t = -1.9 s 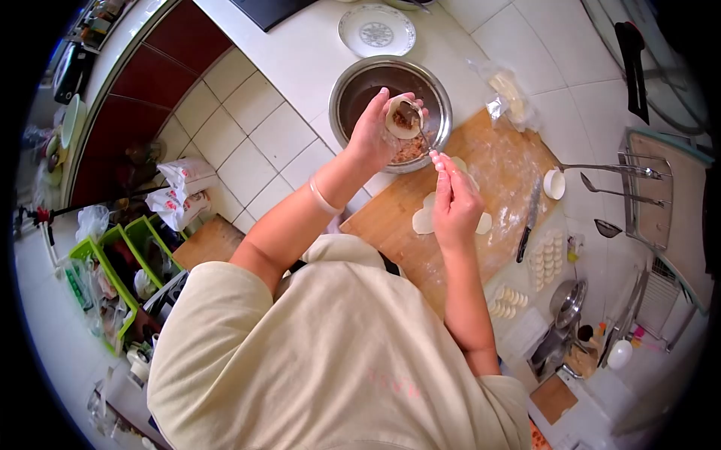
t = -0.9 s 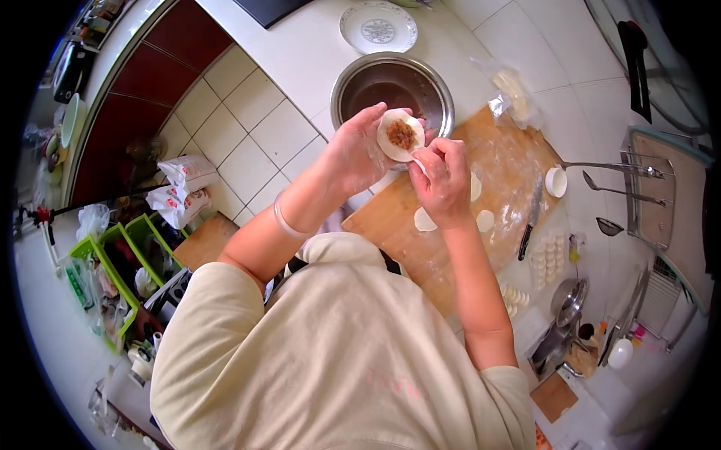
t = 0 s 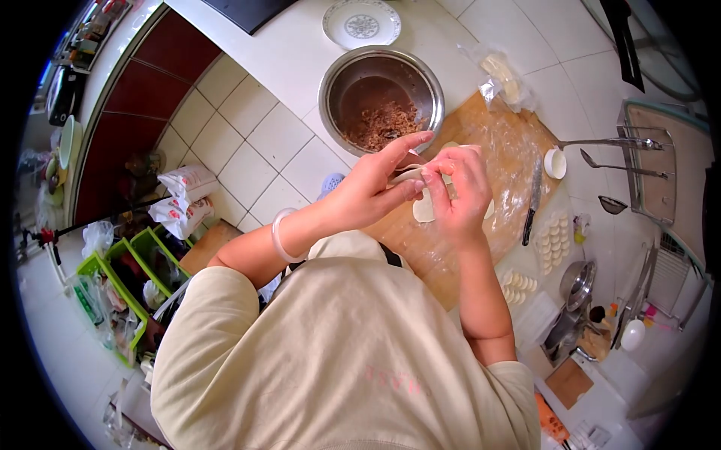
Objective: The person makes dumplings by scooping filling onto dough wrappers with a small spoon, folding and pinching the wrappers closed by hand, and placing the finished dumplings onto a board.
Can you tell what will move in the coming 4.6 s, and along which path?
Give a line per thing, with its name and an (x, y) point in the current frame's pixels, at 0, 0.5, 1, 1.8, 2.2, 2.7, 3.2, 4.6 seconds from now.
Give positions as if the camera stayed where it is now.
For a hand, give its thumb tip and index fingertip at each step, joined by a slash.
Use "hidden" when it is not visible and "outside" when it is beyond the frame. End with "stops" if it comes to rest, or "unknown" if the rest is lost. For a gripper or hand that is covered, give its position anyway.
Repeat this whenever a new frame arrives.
round dough wrapper / dumpling: (410, 173) (424, 176) (427, 173) (426, 176) (433, 175) (429, 167) (439, 175) (442, 181)
left hand: (419, 182)/(430, 138) (425, 186)/(430, 132) (429, 182)/(435, 125) (420, 185)/(437, 127) (423, 186)/(436, 120) (430, 180)/(439, 137) (434, 183)/(451, 173) (446, 158)/(473, 171)
right hand: (423, 171)/(433, 162) (442, 180)/(452, 174) (451, 181)/(462, 173) (430, 180)/(436, 173) (429, 176)/(436, 169) (439, 177)/(452, 167) (451, 183)/(436, 142) (458, 160)/(433, 146)

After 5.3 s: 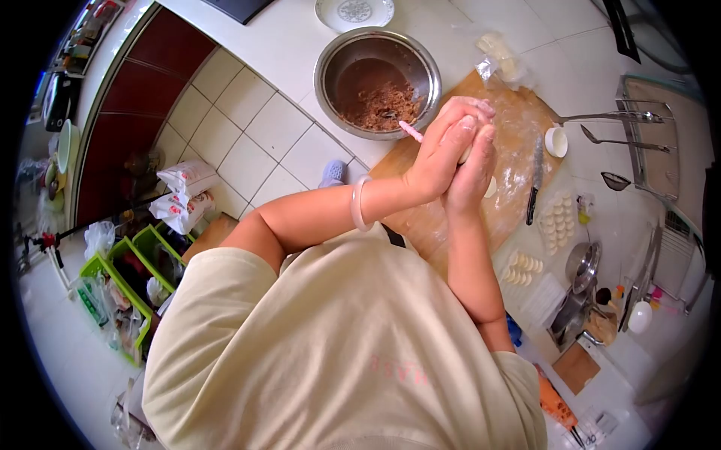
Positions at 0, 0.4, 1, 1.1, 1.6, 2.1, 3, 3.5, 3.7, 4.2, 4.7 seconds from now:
round dough wrapper / dumpling: (464, 153) (512, 172) (528, 229) (526, 228) (516, 195) (506, 198) (537, 281) (532, 280) hidden hidden hidden
round dough wrapper / dumpling: (491, 187) (491, 187) (491, 187) (491, 187) (491, 187) (491, 187) (491, 187) (491, 187) (491, 187) (485, 191) (429, 140)
left hand: (475, 122)/(490, 120) (496, 170)/(497, 165) (514, 227)/(519, 219) (516, 224)/(520, 218) (500, 208)/(499, 204) (486, 205)/(485, 205) (472, 244)/(472, 240) (459, 228)/(457, 225) (456, 221)/(453, 219) (443, 225)/(442, 222) (428, 116)/(445, 118)
right hand: (485, 131)/(454, 118) (534, 178)/(503, 144) (529, 240)/(539, 240) (528, 239)/(536, 238) (524, 193)/(521, 191) (509, 198)/(511, 195) (539, 282)/(541, 281) (535, 281)/(536, 279) (546, 254)/(549, 251) (486, 191)/(490, 182) (466, 130)/(468, 127)

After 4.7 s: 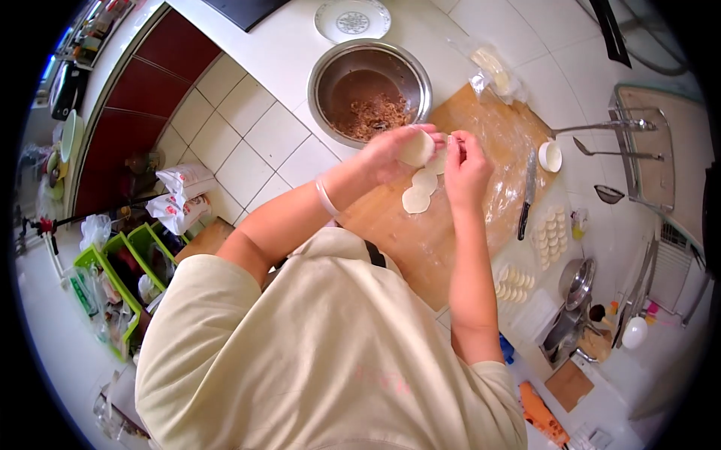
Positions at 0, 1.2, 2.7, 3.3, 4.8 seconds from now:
small metal spoon with pink handle: (385, 128) (394, 129) (385, 134) (396, 112) (392, 118)
round dough wrapper / dumpling: (416, 148) (331, 98) (320, 95) (371, 95) (349, 102)
left hand: (416, 124)/(433, 127) (323, 85)/(338, 80) (309, 81)/(324, 77) (349, 72)/(376, 73) (331, 78)/(353, 82)
right hand: (452, 139)/(454, 136) (407, 121)/(410, 125) (405, 135)/(399, 143) (411, 133)/(412, 121) (412, 129)/(409, 126)

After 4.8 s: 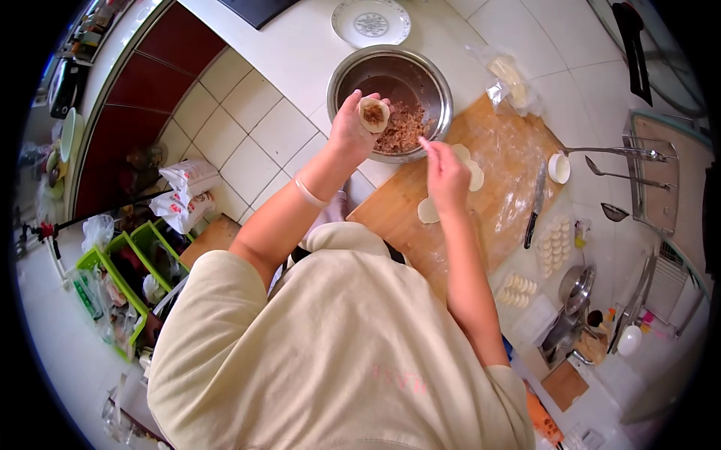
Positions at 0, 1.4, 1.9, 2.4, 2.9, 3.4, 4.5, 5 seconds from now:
small metal spoon with pink handle: (419, 137) (404, 144) stops
round dough wrapper / dumpling: (373, 115) (424, 174) (424, 175) (433, 173) (445, 168) (446, 160) (477, 175) (443, 178)
left hand: (357, 90)/(378, 94) (434, 184)/(440, 138) (432, 187)/(447, 136) (431, 185)/(448, 129) (438, 180)/(448, 121) (441, 169)/(453, 147) (442, 162)/(450, 139) (447, 156)/(467, 160)
right hand: (438, 149)/(435, 145) (443, 174)/(451, 166) (441, 182)/(448, 174) (442, 175)/(447, 167) (441, 167)/(447, 160) (459, 171)/(473, 159) (498, 166)/(464, 157) (461, 158)/(436, 146)

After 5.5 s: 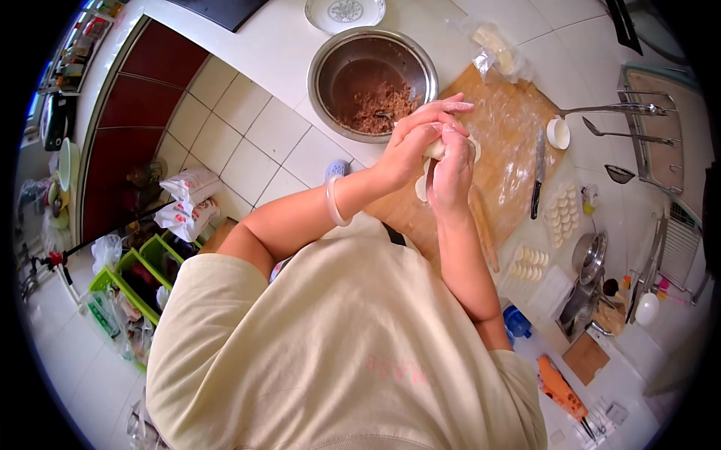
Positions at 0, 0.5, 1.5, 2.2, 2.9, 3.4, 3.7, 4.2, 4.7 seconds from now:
round dough wrapper / dumpling: (435, 150) (437, 158) (550, 228) (556, 236) (537, 179) (537, 222) (540, 286) (520, 284) (525, 293)
left hand: (438, 129)/(464, 139) (458, 137)/(464, 138) (487, 174)/(492, 162) (507, 215)/(510, 207) (472, 204)/(471, 204) (460, 207)/(462, 208) (467, 221)/(469, 222) (467, 222)/(468, 222) (441, 217)/(438, 218)
right hand: (447, 128)/(421, 124) (452, 136)/(426, 135) (479, 171)/(512, 123) (518, 225)/(527, 222) (526, 167)/(525, 166) (521, 210)/(519, 208) (533, 281)/(533, 280) (507, 283)/(509, 283) (481, 150)/(489, 140)

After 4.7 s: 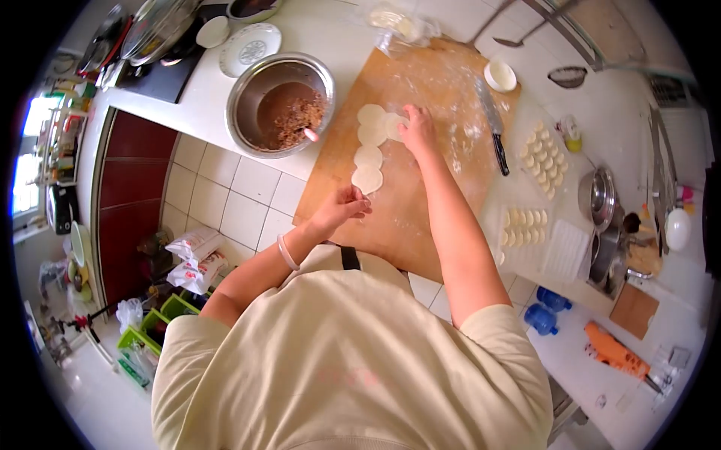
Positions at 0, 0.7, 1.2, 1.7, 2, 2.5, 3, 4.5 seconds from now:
small metal spoon with pink handle: (306, 132) (306, 132) (302, 124) (298, 132) (293, 137) (284, 135) (272, 111) (284, 103)
round dough wrapper / dumpling: (395, 127) (342, 129) (245, 110) (241, 125) (241, 126) (233, 130) (262, 109) (265, 97)
left hand: (366, 200)/(364, 203) (307, 118)/(335, 114) (224, 101)/(235, 93) (220, 116)/(232, 108) (220, 119)/(232, 110) (210, 125)/(221, 115) (224, 102)/(246, 91) (225, 89)/(253, 76)
right hand: (403, 122)/(407, 108) (334, 123)/(344, 115) (293, 122)/(303, 123) (288, 127)/(297, 126) (287, 131)/(289, 132) (287, 127)/(287, 135) (269, 117)/(265, 109) (286, 110)/(283, 102)

